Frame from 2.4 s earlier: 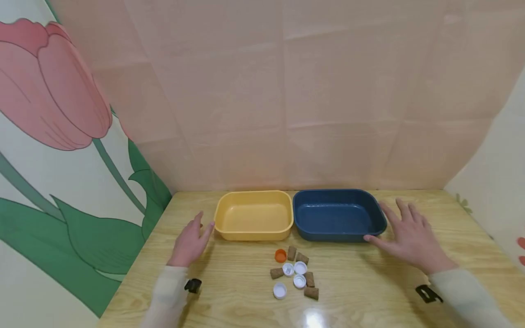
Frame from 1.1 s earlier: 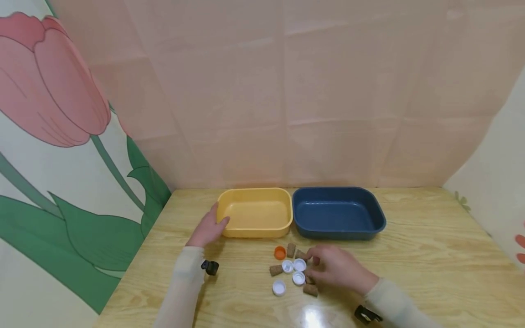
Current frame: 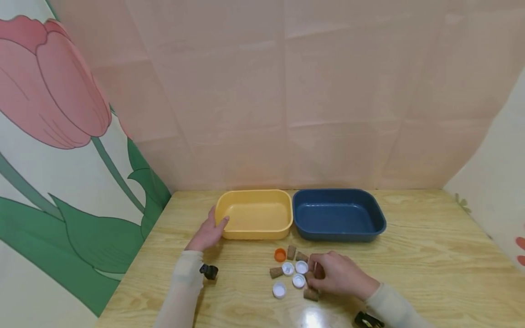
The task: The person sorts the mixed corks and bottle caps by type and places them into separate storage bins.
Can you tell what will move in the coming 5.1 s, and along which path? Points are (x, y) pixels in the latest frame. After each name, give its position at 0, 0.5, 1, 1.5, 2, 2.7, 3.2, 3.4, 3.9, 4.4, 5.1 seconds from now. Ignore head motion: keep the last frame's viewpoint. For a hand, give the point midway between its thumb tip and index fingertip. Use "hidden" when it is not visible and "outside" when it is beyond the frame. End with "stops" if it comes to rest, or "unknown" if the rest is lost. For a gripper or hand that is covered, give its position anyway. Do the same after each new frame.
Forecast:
brown cork: (310, 277) (310, 274) (312, 274) (316, 264) (327, 237) (343, 214) (347, 203) (346, 202) (343, 200) (342, 204) (343, 209)
left hand: (230, 211) (224, 216) (226, 219) stops
right hand: (319, 278) (319, 275) (323, 278) (327, 266) (337, 240) (354, 217) (357, 207) (356, 206) (353, 203) (354, 206) (353, 211)

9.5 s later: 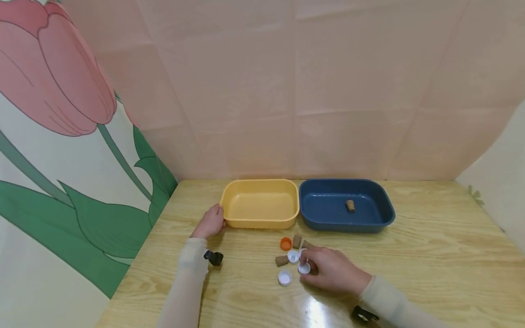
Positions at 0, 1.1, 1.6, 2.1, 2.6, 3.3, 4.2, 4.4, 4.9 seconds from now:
white bottle cap: (304, 268) (302, 262) (302, 262) (301, 250) (294, 227) (282, 200) (272, 196) (271, 198) (271, 201)
right hand: (311, 273) (309, 263) (311, 264) (308, 252) (301, 230) (290, 203) (280, 199) stops

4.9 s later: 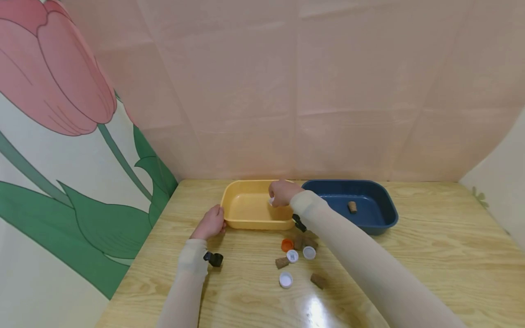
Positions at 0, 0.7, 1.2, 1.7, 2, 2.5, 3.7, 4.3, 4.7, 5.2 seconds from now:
right hand: (281, 201) (282, 204) (280, 206) (297, 224) (306, 234) (321, 244) (319, 246) (324, 246) stops

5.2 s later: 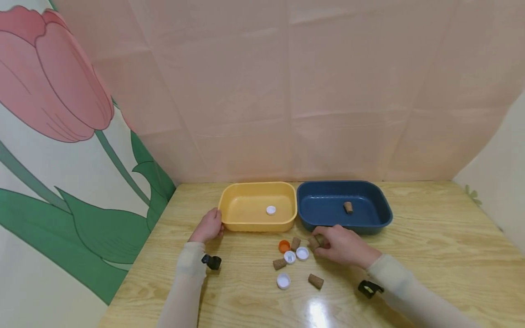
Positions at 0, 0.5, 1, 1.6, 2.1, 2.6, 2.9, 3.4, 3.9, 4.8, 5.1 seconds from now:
brown cork: (313, 242) (316, 233) (321, 217) (332, 193) (332, 193) (330, 198) (330, 200) (327, 206) stops
right hand: (324, 245) (327, 236) (331, 221) (342, 196) (340, 195) (339, 198) (340, 200) (343, 202) (340, 200) (324, 233) (319, 249)

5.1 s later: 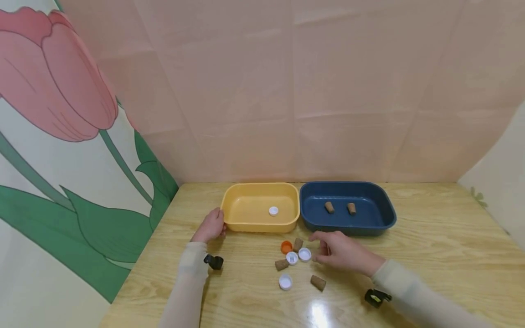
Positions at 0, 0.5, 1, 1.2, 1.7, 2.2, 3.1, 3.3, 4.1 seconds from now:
white bottle cap: (304, 254) (304, 254) (304, 254) (304, 254) (305, 256) (305, 254) (293, 236) (289, 228) (279, 205)
right hand: (321, 250) (316, 256) (313, 257) (313, 257) (314, 260) (313, 258) (301, 240) (297, 233) (287, 209)

